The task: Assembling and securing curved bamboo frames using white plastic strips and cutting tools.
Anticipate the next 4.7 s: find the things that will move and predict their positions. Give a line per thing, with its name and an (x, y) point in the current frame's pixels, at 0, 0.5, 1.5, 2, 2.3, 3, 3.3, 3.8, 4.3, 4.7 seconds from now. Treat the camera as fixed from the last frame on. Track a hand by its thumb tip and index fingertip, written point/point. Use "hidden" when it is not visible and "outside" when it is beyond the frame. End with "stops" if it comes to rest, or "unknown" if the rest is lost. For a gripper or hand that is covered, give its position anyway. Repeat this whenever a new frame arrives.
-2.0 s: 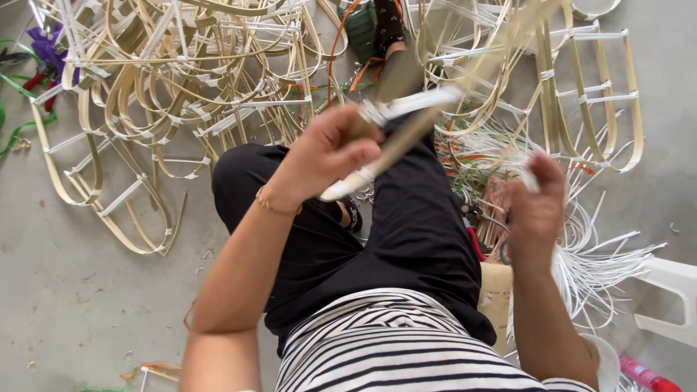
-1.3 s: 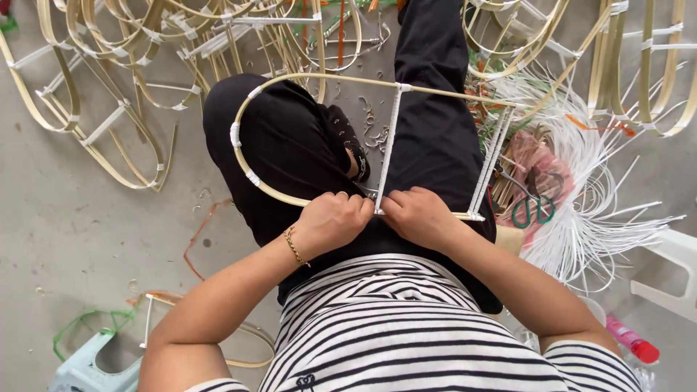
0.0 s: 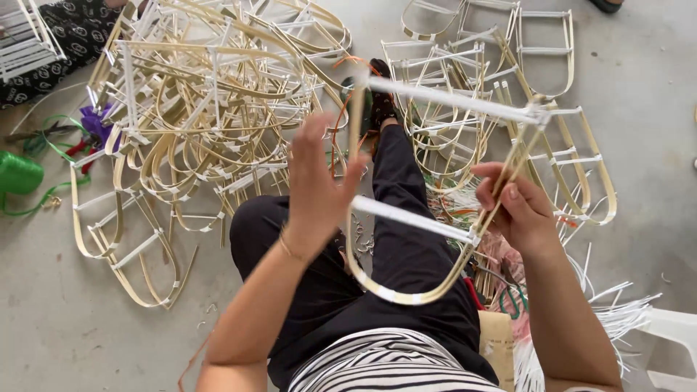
U-shaped bamboo frame with white crossbars: (430, 196) (408, 206) (414, 224) (272, 308) (267, 314) (263, 352) (266, 354) (284, 297) (288, 257) (313, 311)
red-handled pruning shears: (472, 290) (472, 290) (472, 290) (472, 290) (472, 290) (472, 290) (472, 290) (472, 290) (472, 290) (475, 260)
left hand: (372, 163)/(339, 124) (340, 137)/(348, 138) (372, 179)/(365, 145) (363, 268)/(377, 243) (366, 303)/(377, 280) (393, 353)/(374, 341) (392, 355)/(372, 342) (352, 272)/(380, 249) (281, 179)/(286, 168) (338, 231)/(350, 222)
right hand: (509, 186)/(478, 169) (466, 220)/(456, 211) (496, 225)/(467, 197) (409, 237)/(406, 260) (395, 256)/(398, 276) (399, 342)/(426, 365) (392, 350)/(421, 373) (470, 254)/(462, 259) (484, 285)/(508, 265) (482, 275)/(498, 261)

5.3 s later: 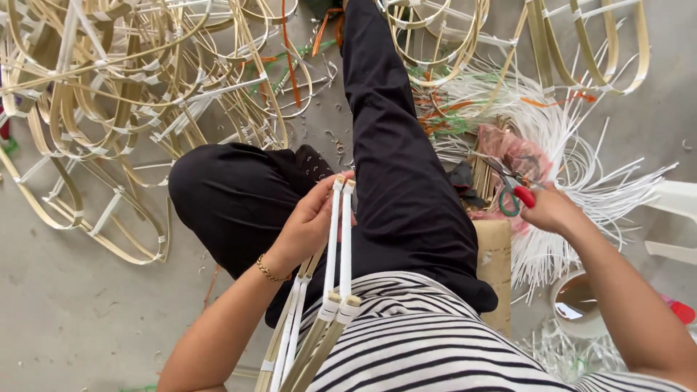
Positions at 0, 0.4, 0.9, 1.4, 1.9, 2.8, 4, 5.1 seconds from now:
U-shaped bamboo frame with white crossbars: (314, 310) (319, 322) (321, 330) (325, 335) (317, 324) (333, 274) (300, 220) (142, 65)
red-handled pruning shears: (515, 188) (453, 211) (413, 235) (408, 237) (395, 231) (415, 230) (439, 202) (438, 197)
left hand: (339, 196)/(353, 172) (344, 205)/(363, 187) (348, 215)/(364, 215) (355, 219)/(365, 227) (349, 219)/(356, 224) (372, 213)/(378, 219) (283, 145)/(266, 108) (160, 166)/(181, 154)
right hand: (525, 212)/(530, 199) (470, 242)/(459, 212) (433, 276)/(409, 220) (425, 268)/(402, 215) (406, 249)/(391, 216) (418, 258)/(407, 234) (438, 212)/(418, 201) (444, 203)/(420, 200)

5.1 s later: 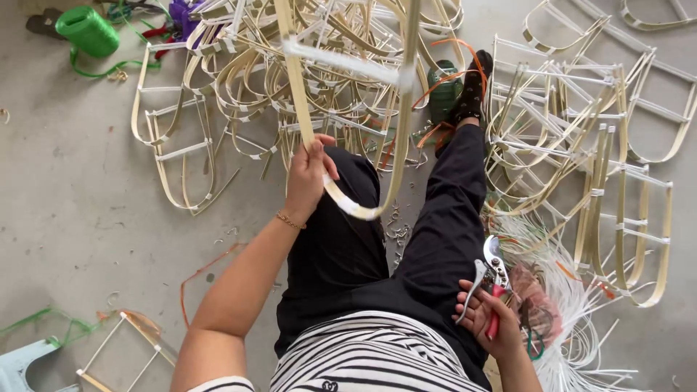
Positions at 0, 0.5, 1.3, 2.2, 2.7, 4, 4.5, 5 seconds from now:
U-shaped bamboo frame with white crossbars: (348, 71) (313, 22) hidden hidden hidden hidden hidden hidden
red-handled pruning shears: (490, 285) (508, 287) hidden hidden hidden hidden hidden hidden
U-shaped bamboo frame with white crossbars: hidden hidden hidden (550, 192) (484, 196) (384, 223) (383, 226) (390, 212)
left hand: (314, 139)/(328, 139) (349, 149)/(336, 142) (362, 144)/(350, 139) (382, 160)/(370, 132) (420, 201)/(427, 186) (367, 281)/(358, 278) (411, 172)/(393, 161) (369, 264)/(365, 258)
right hand: (487, 294)/(463, 282) (505, 295)/(486, 283) (505, 181)/(511, 173) (599, 235)/(578, 233) (553, 245)/(533, 235) (380, 288)/(386, 281) (378, 288)/(384, 278) (401, 297)/(415, 266)

